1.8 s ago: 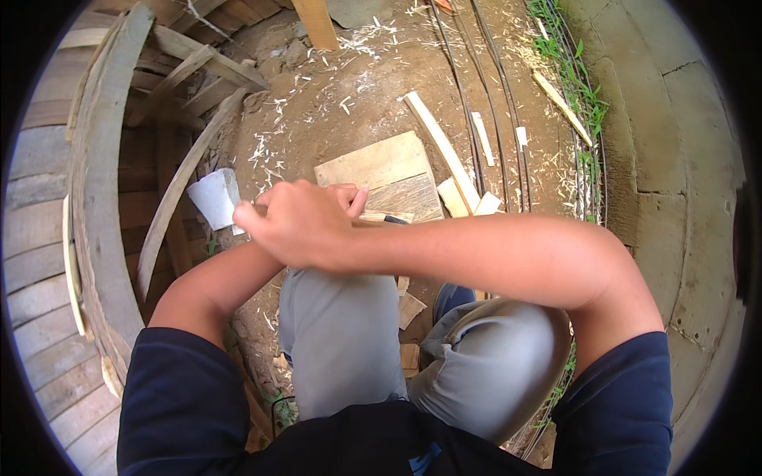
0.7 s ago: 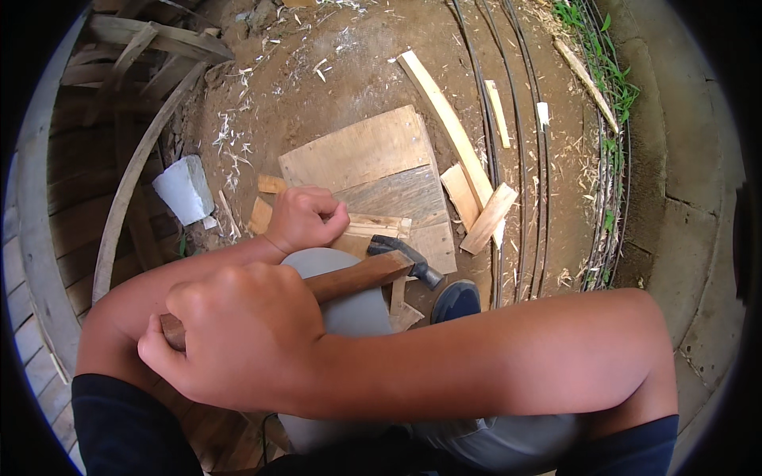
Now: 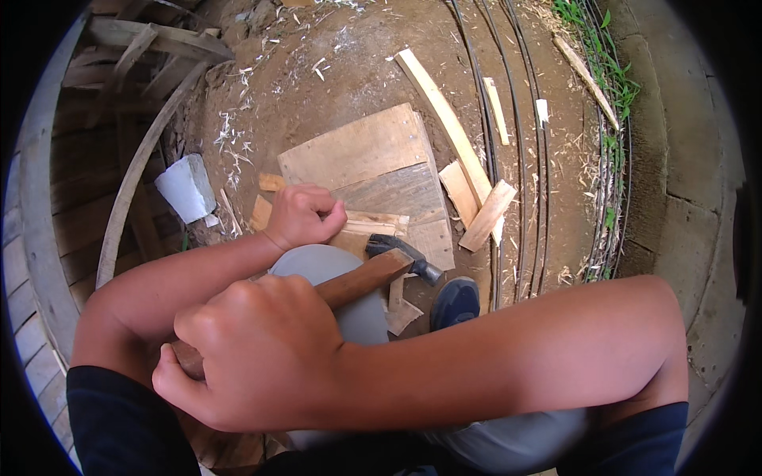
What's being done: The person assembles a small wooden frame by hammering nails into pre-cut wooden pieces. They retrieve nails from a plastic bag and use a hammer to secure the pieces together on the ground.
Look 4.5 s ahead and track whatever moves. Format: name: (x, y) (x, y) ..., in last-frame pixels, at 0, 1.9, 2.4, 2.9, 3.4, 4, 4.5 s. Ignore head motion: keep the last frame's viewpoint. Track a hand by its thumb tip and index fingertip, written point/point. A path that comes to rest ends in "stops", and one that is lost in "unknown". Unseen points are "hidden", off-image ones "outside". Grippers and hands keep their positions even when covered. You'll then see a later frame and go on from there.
claw hammer with wooden handle: (338, 290) (374, 348) (463, 316) (526, 312) hidden hidden (439, 444)
small wooden box frame: (367, 238) (371, 231) (376, 241) (372, 252) (353, 301) stops
bent metal nail: hidden hidden hidden (440, 289) outside (288, 340) (193, 272)
left hand: (341, 205)/(325, 217) (344, 202)/(327, 212) (340, 199)/(326, 208) (343, 198)/(334, 203) (361, 217)/(395, 156) (284, 345)/(280, 328) (192, 278)/(189, 266)
right hand: (174, 352)/(217, 353) (344, 444)/(382, 411) (570, 416)/(549, 372) (627, 392)/(592, 354) unknown

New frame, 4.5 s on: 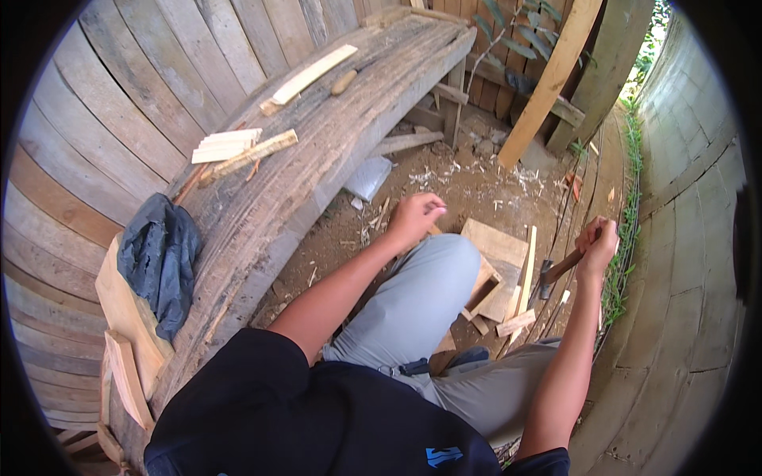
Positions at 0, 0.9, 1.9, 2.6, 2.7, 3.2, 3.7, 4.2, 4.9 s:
claw hammer with wooden handle: (564, 264) (572, 274) (519, 222) (517, 236) (516, 248) (508, 262) (510, 251) hidden hidden
small wooden box frame: (481, 286) (481, 286) (481, 286) (471, 282) (476, 285) (473, 285) (500, 258) (520, 236) (512, 235)
left hand: (443, 210)/(441, 206) (384, 226)/(382, 217) (358, 239)/(366, 231) (473, 296)/(457, 247) (472, 294)/(459, 242) (472, 296)/(451, 258) (499, 271)/(469, 241) (524, 267)/(484, 218) (522, 253)/(484, 211)
right hand: (607, 216)/(594, 237) (609, 224)/(595, 241) (501, 178)/(501, 174) (553, 229)/(550, 234) (552, 255)/(549, 260) (533, 284)/(531, 297) (529, 255)/(539, 253) (529, 268)/(561, 242) (520, 274)/(552, 244)

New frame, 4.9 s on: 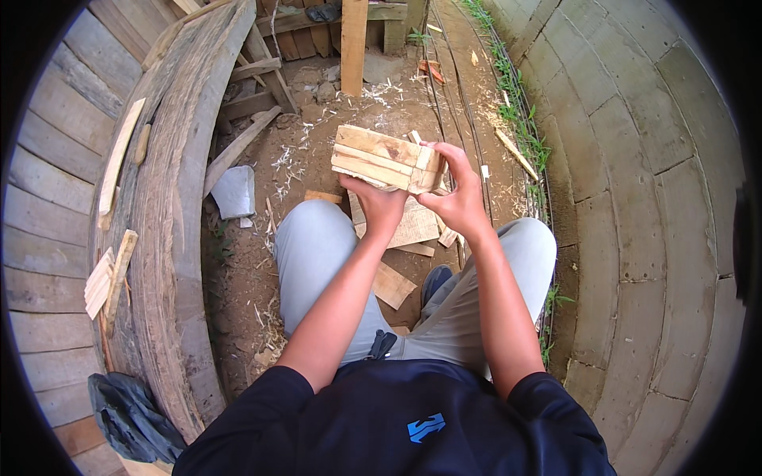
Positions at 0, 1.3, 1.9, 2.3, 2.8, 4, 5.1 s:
small wooden box frame: (387, 162) (394, 155) (407, 152) (386, 161) (404, 167) (385, 233) (385, 233)
left hand: (411, 169)/(347, 156) (380, 161)/(399, 157) (383, 161)/(389, 164) (369, 156)/(389, 150) (377, 155)/(398, 155) (295, 240)/(292, 232) (102, 401)/(66, 323)
right hand: (419, 193)/(433, 144) (416, 188)/(416, 147) (415, 181)/(437, 143) (441, 159)/(460, 131) (435, 172)/(429, 160) (407, 181)/(422, 166) (388, 148)/(401, 137)

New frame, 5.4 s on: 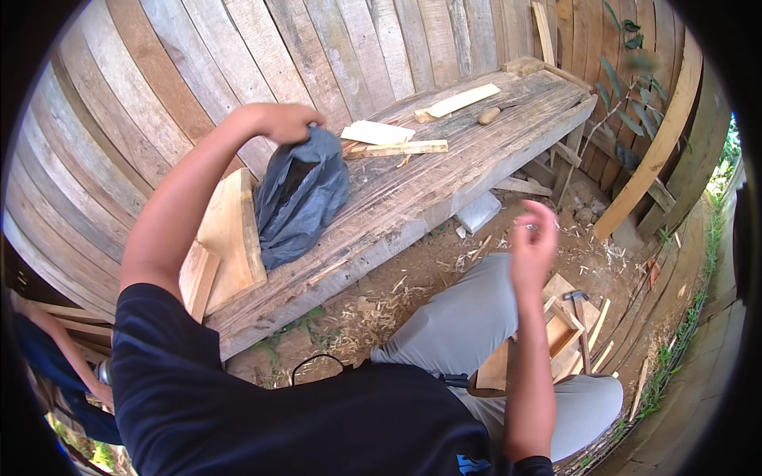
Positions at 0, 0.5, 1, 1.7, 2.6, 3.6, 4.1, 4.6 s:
dark plastic bag: (300, 194) (343, 170) (349, 178) (353, 185) (354, 195) (358, 194) (354, 198) (356, 205)
few small metal nails: hidden hidden hidden hidden (384, 172) (401, 150) (392, 158) hidden
left hand: (303, 136)/(316, 139) (356, 119)/(382, 88) (341, 153)/(375, 100) (349, 154)/(376, 119) (357, 190)/(363, 169) (373, 169)/(375, 165) (371, 186)/(371, 165) (367, 194)/(380, 175)
right hand: (519, 227)/(525, 203) (366, 222)/(361, 195) (384, 228)/(387, 216) (409, 178)/(407, 161) (400, 161)/(406, 161) (403, 155)/(405, 142) (396, 159)/(394, 152) (416, 197)/(412, 177)

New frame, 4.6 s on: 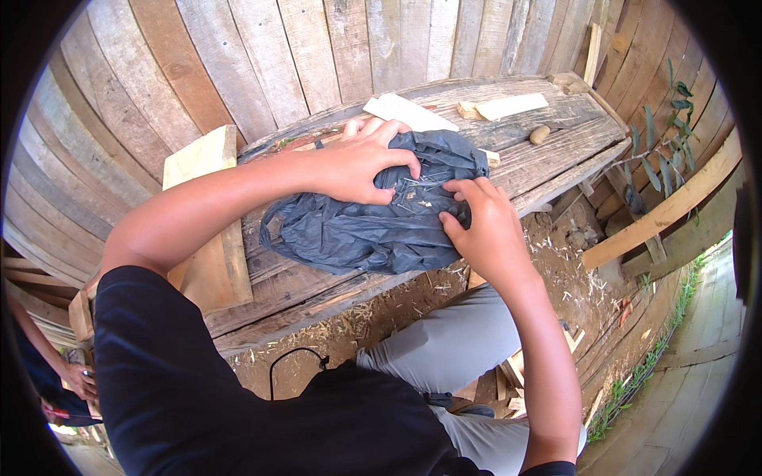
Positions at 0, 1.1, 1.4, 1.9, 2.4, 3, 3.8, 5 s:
dark plastic bag: (375, 208) (371, 204) (374, 201) (376, 198) (372, 199) (371, 197) (374, 198) (410, 155)
few small metal nails: hidden (425, 169) (426, 167) (422, 139) hidden hidden hidden hidden
left hand: (389, 194)/(409, 175) (393, 170)/(406, 154) (392, 162)/(402, 151) (414, 137)/(411, 129) (391, 146)/(387, 139) (392, 152)/(389, 141) (392, 141)/(388, 128) (634, 150)/(638, 143)
right hand: (451, 216)/(452, 191) (441, 170)/(448, 172) (441, 168)/(444, 171) (430, 147)/(431, 144) (439, 162)/(438, 165) (428, 163)/(423, 163) (424, 161)/(424, 155) (654, 290)/(651, 274)

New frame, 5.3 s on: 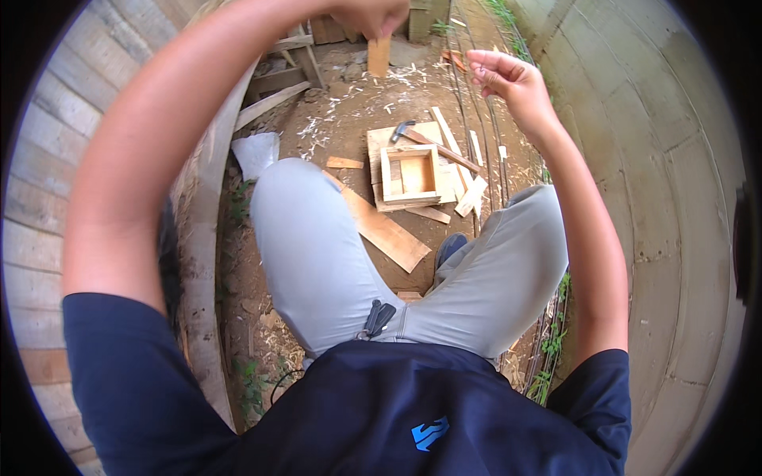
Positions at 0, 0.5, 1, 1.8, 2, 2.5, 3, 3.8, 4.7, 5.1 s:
short flat wooden slat: (472, 196) (472, 196) (472, 196) (472, 196) (472, 196) (472, 196) (465, 198) (437, 1) (446, 51) (464, 57)
few small metal nails: hidden (414, 103) (414, 106) (388, 93) (383, 98) hidden hidden hidden hidden hidden
left hand: (364, 27)/(366, 28) (410, 97)/(413, 89) (412, 103)/(412, 85) (391, 86)/(387, 87) (382, 87)/(388, 88) (400, 126)/(399, 129) (402, 135)/(401, 134) (399, 21)/(433, 57) (420, 94)/(410, 105) (407, 214)/(400, 193)
right hand: (472, 65)/(461, 50) (439, 97)/(431, 86) (418, 102)/(416, 98) (426, 129)/(431, 133) (435, 122)/(446, 123) (503, 167)/(511, 172) (469, 191)/(483, 192) (455, 35)/(476, 47) (454, 47)/(478, 45) (470, 57)/(490, 53)

